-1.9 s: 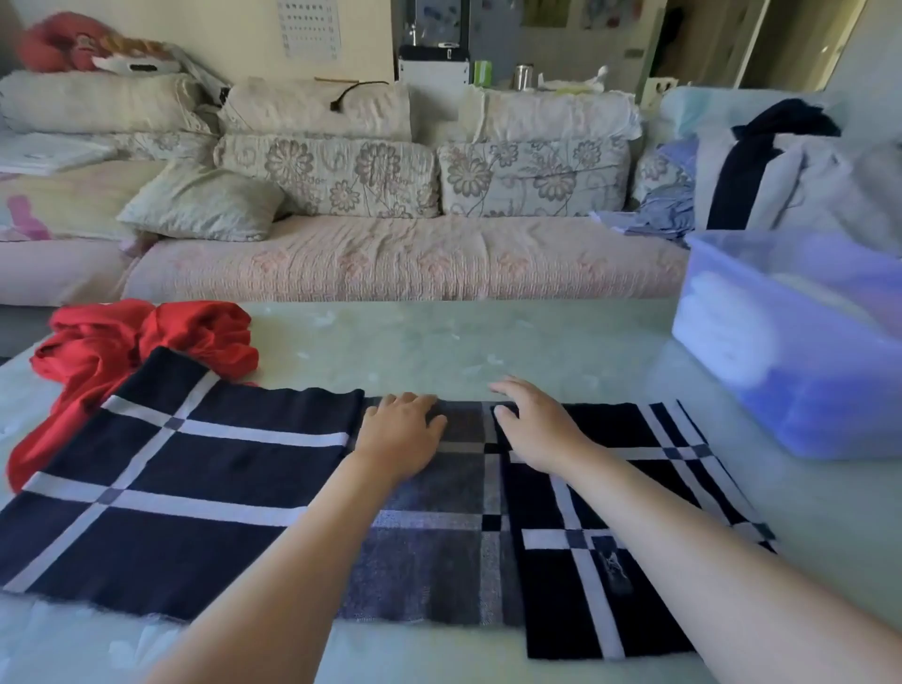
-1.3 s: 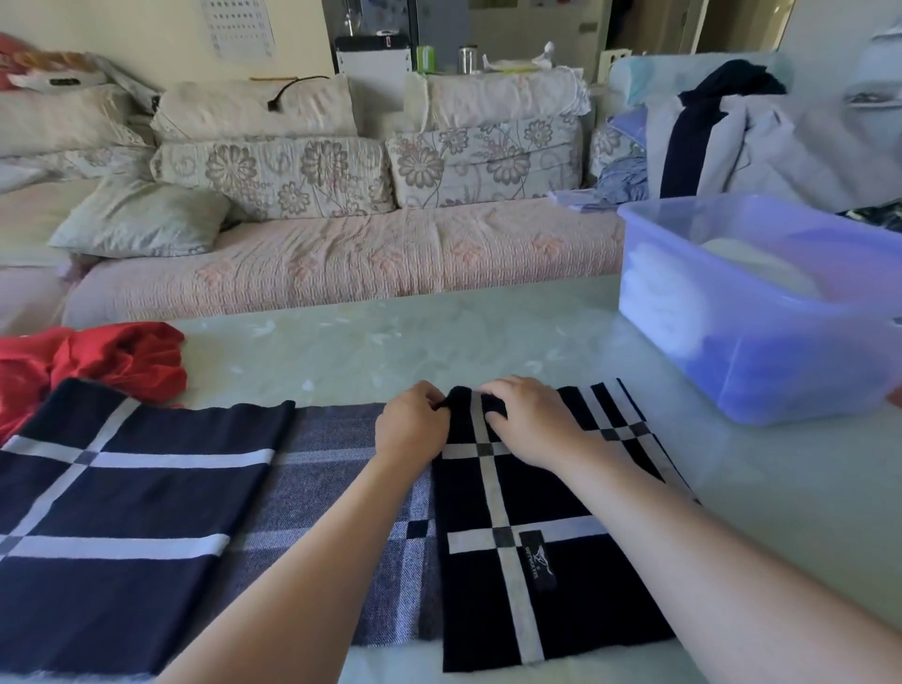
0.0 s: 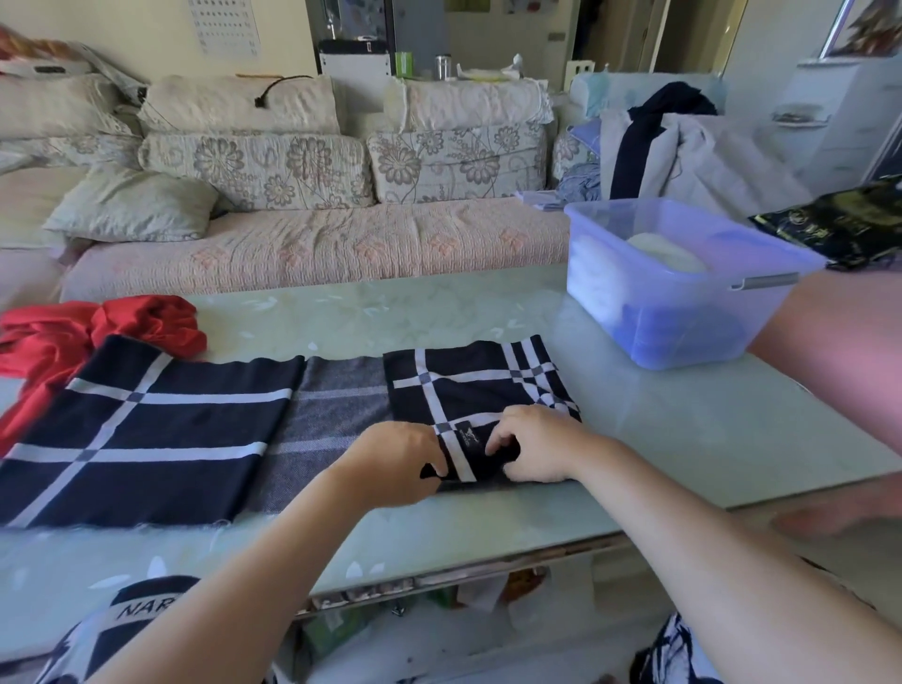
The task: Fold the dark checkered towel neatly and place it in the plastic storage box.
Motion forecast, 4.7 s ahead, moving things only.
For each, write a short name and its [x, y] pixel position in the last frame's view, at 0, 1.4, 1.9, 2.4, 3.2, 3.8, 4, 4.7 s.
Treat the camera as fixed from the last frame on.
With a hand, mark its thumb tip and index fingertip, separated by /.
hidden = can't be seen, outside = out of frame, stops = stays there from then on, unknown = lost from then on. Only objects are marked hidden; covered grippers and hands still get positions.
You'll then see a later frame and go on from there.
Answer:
dark checkered towel: [303, 430] [308, 430] [305, 429] [335, 424] [298, 417] [243, 435] [237, 433] [232, 429]
left hand: [435, 470]/[437, 473] [398, 406]/[392, 409] [427, 425]/[423, 391] [525, 362]/[564, 351] [364, 334]/[380, 335] [282, 397]/[294, 368] [303, 436]/[305, 398] [432, 492]/[428, 464]
right hand: [505, 464]/[485, 454] [564, 412]/[557, 409] [581, 419]/[570, 389] [579, 407]/[590, 417] [390, 386]/[393, 389] [312, 418]/[303, 407] [337, 423]/[345, 400] [425, 370]/[438, 381]

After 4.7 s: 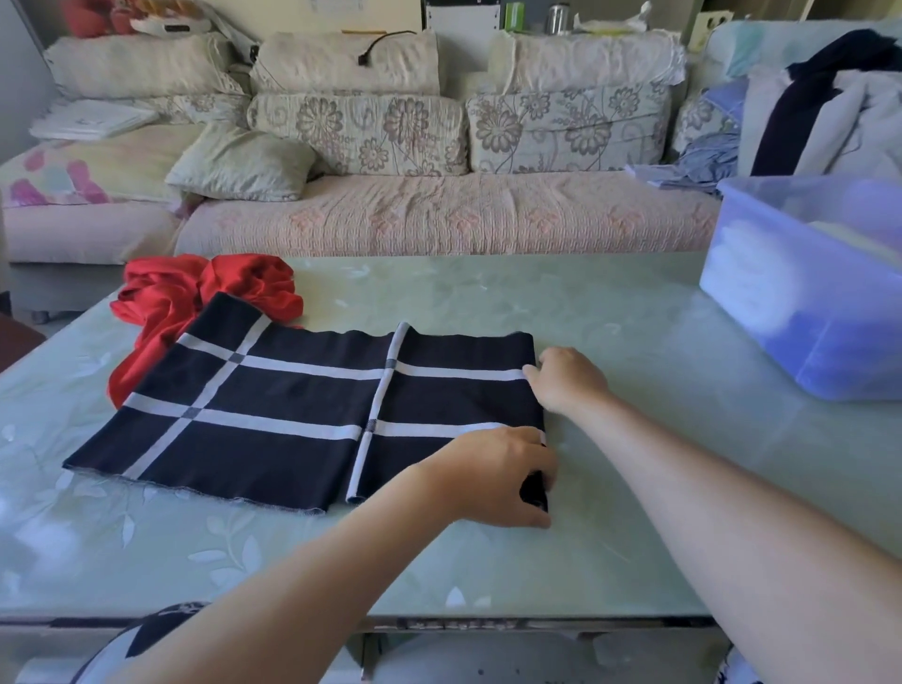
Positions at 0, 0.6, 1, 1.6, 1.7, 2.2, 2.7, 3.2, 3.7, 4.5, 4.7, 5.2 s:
dark checkered towel: [331, 409] [425, 406] [533, 410] [532, 408] [532, 408] [521, 406] [526, 407] [527, 403] [515, 410] [531, 406] [501, 400] [459, 404]
left hand: [549, 519]/[545, 483] [641, 479]/[619, 486] [805, 485]/[781, 486] [527, 417]/[526, 376] [522, 429]/[516, 386] [561, 424]/[572, 418] [549, 381]/[546, 375] [544, 329]/[533, 342] [632, 327]/[642, 336] [609, 314]/[624, 323] [513, 302]/[532, 307] [426, 348]/[453, 343]
right hand: [534, 365]/[550, 380] [602, 347]/[615, 346] [708, 355]/[718, 359] [559, 383]/[555, 355] [539, 405]/[541, 364] [569, 447]/[590, 446] [563, 438]/[585, 451] [558, 425]/[584, 430] [694, 396]/[680, 392] [658, 388]/[659, 399] [554, 370]/[559, 380] [438, 406]/[444, 423]

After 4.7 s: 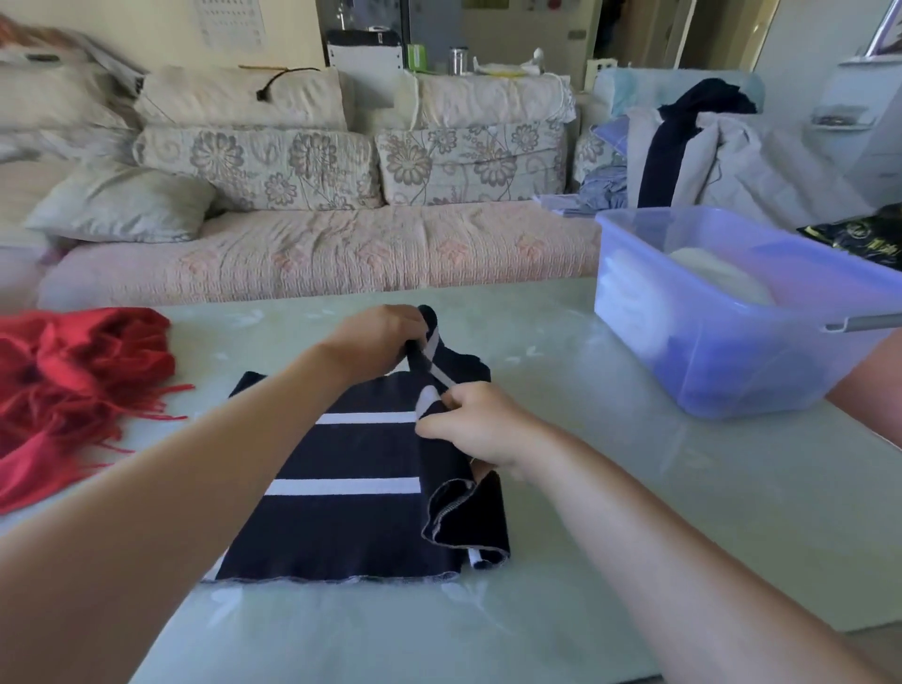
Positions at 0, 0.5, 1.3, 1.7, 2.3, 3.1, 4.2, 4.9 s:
dark checkered towel: [381, 458] [340, 466] [312, 477] [313, 475] [312, 478] [291, 492] [397, 469] [389, 460]
left hand: [394, 348]/[414, 351] [305, 404]/[338, 395] [267, 520]/[247, 546] [310, 487]/[312, 433] [264, 461]/[261, 426] [177, 442]/[160, 462] [396, 471]/[380, 420] [373, 558]/[379, 460]
right hand: [422, 427]/[433, 434] [300, 479]/[312, 496] [354, 477]/[340, 447] [333, 441]/[339, 395] [331, 402]/[323, 379] [264, 365]/[253, 376] [434, 393]/[410, 367] [392, 476]/[395, 425]

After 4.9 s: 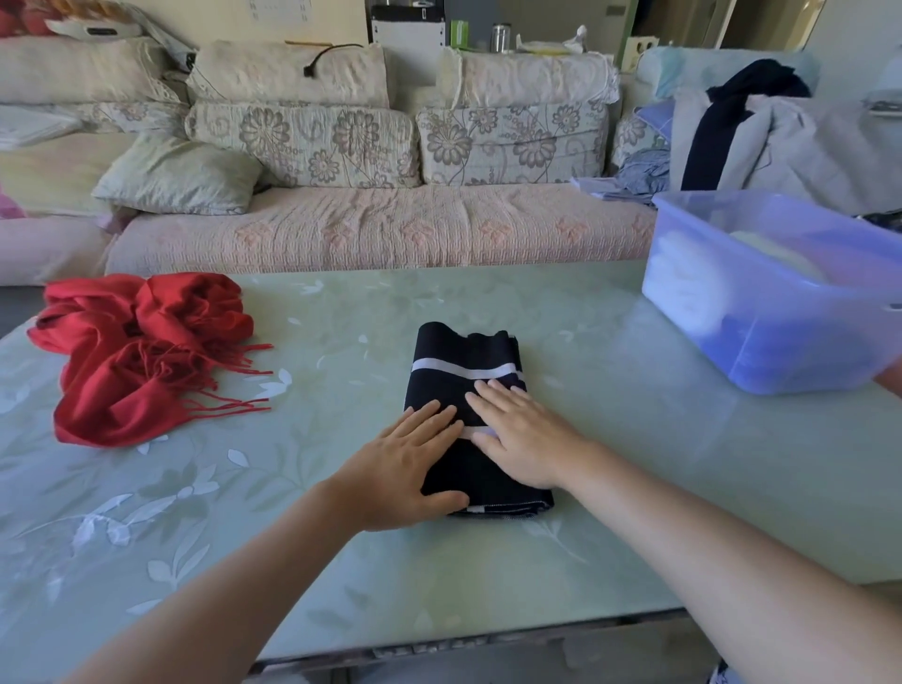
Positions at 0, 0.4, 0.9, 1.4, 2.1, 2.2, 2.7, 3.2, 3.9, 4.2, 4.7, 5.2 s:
dark checkered towel: [468, 416] [466, 418] [469, 413] [497, 416] [504, 405] [504, 404] [491, 402] [496, 393] [506, 404] [491, 404] [488, 403] [493, 394]
left hand: [467, 495]/[464, 413] [441, 512]/[451, 460] [440, 507]/[451, 450] [473, 451]/[465, 422] [480, 416]/[493, 412] [489, 420]/[490, 408] [463, 390]/[469, 376] [469, 422]/[454, 369] [472, 379]/[496, 364] [477, 375]/[479, 356] [476, 369]/[473, 338] [448, 416]/[471, 357]
right hand: [473, 430]/[471, 386] [500, 537]/[479, 478] [535, 470]/[508, 449] [536, 479]/[526, 418] [535, 381]/[543, 375] [536, 373]/[544, 375] [507, 465]/[497, 389] [550, 416]/[526, 389] [535, 373]/[520, 366] [505, 377]/[501, 354] [507, 384]/[505, 373] [543, 416]/[518, 368]

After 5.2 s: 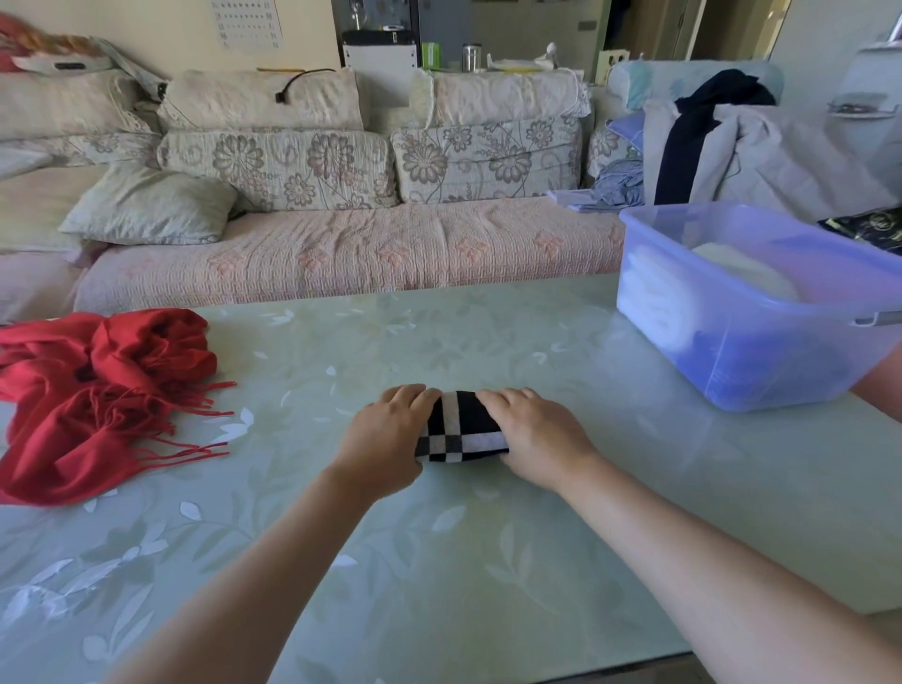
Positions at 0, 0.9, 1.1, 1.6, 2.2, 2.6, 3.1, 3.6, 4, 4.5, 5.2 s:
dark checkered towel: [461, 426] [450, 461] [450, 466] [455, 510] [470, 588] [470, 588] [606, 453] [858, 222] [831, 291] [781, 317] [784, 321]
left hand: [412, 454]/[435, 390] [434, 420]/[402, 428] [439, 435]/[415, 416] [434, 561]/[427, 443] [432, 659]/[456, 551] [450, 649]/[442, 563] [601, 490]/[580, 404] [829, 235]/[807, 187] [818, 278]/[769, 298] [744, 297]/[735, 301] [806, 307]/[771, 329]
right hand: [512, 448]/[485, 398] [475, 448]/[442, 400] [472, 460]/[437, 410] [479, 540]/[446, 438] [498, 631]/[451, 489] [493, 621]/[479, 531] [654, 464]/[613, 399] [891, 225]/[847, 185] [853, 280]/[802, 272] [784, 309]/[774, 307] [794, 319]/[807, 341]

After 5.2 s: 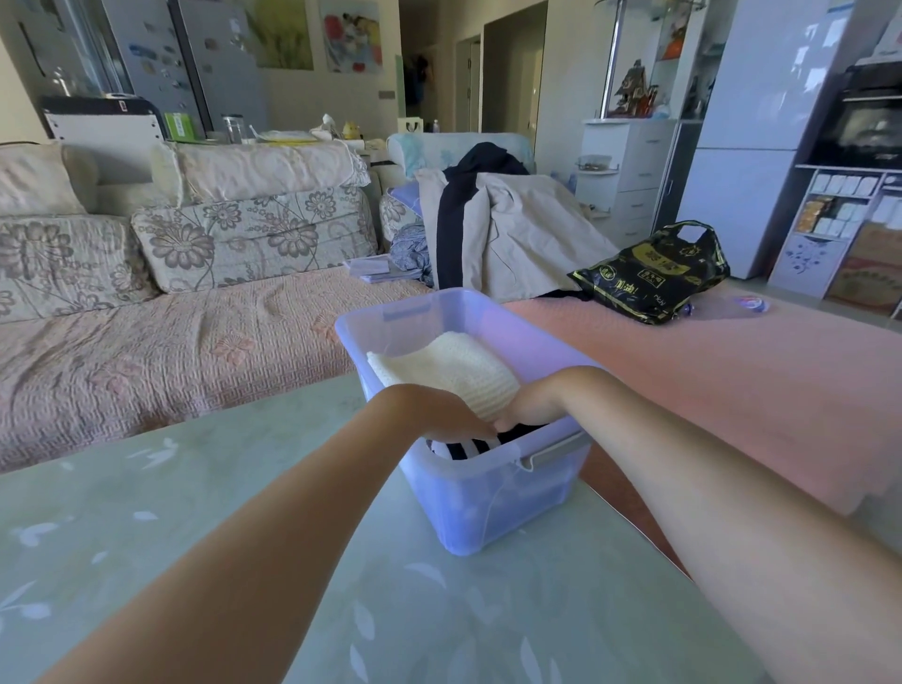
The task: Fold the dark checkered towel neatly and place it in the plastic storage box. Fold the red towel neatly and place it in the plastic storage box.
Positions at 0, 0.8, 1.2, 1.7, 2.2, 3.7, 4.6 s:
dark checkered towel: [486, 444] [449, 460] hidden hidden hidden hidden hidden
left hand: [498, 429]/[476, 457] [244, 382]/[253, 395] outside outside unknown
right hand: [501, 434]/[514, 459] [285, 370]/[300, 395] outside outside outside outside outside

